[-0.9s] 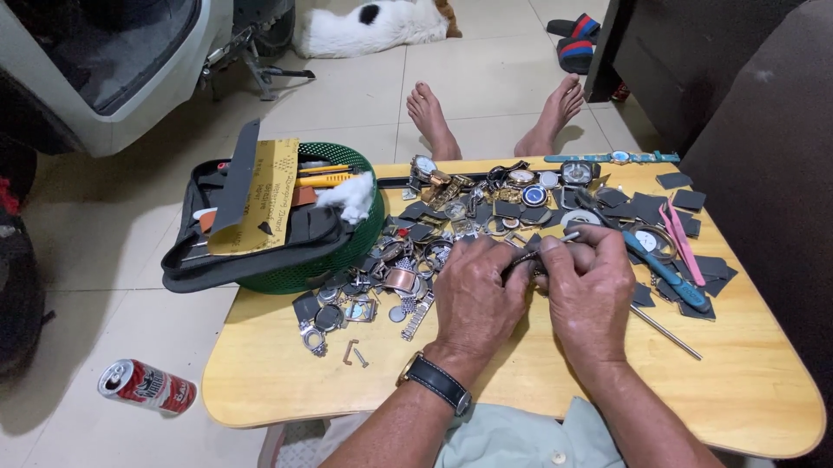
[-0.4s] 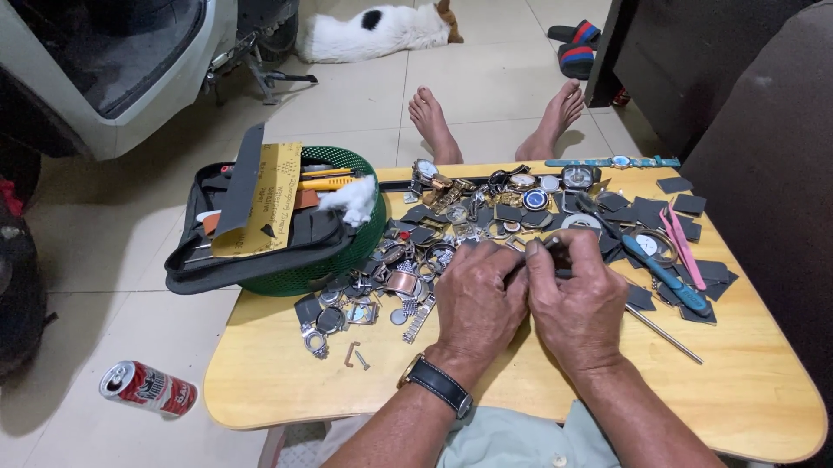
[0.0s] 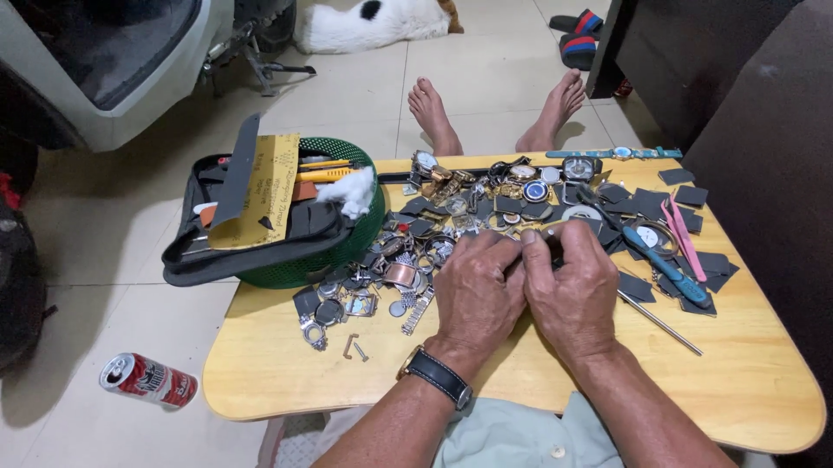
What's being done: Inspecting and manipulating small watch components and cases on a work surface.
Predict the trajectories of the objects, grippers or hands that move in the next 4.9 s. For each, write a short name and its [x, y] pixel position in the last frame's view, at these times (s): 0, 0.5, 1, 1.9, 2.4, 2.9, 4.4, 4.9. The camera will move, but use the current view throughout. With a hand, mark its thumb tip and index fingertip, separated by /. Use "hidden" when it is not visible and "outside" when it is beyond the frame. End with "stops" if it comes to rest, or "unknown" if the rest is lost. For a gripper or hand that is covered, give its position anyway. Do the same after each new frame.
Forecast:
small metal watchmaker's hammer: [635, 306] [624, 299] [598, 277] [598, 269] [580, 276] [575, 277] [587, 274] [585, 273]
dark metal watch with link band: [526, 251] [534, 250] [534, 242] [532, 242] [531, 233] [526, 232] [517, 242] [521, 247]
left hand: [522, 259]/[524, 264] [533, 257]/[530, 250] [534, 249]/[533, 245] [530, 251]/[533, 245] [531, 231]/[528, 228] [527, 229]/[521, 228] [515, 242]/[518, 232] [520, 255]/[520, 245]
right hand: [527, 233]/[541, 244] [583, 279]/[605, 268] [579, 257]/[585, 253] [575, 232]/[570, 234] [552, 267]/[548, 249] [532, 257]/[531, 256] [570, 214]/[560, 225] [562, 216]/[556, 238]

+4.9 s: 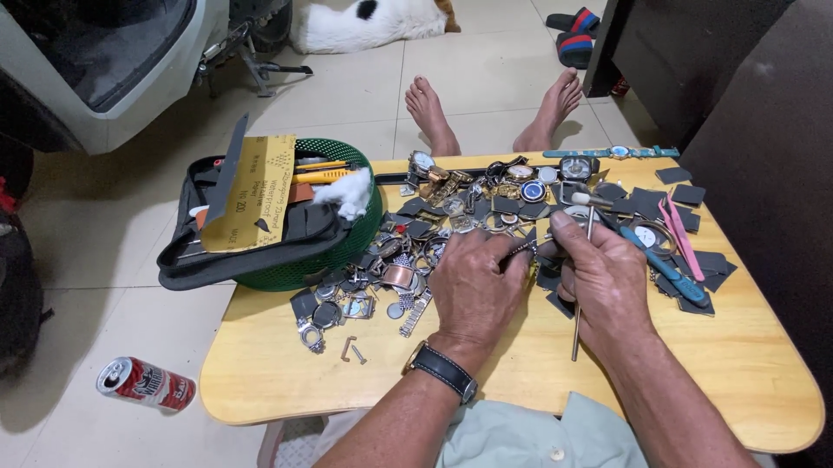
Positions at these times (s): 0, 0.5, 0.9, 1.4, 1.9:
right hand: [561, 215]/[556, 237] [557, 216]/[551, 236] [556, 220]/[550, 237] [533, 233]/[544, 246] [563, 216]/[552, 240]

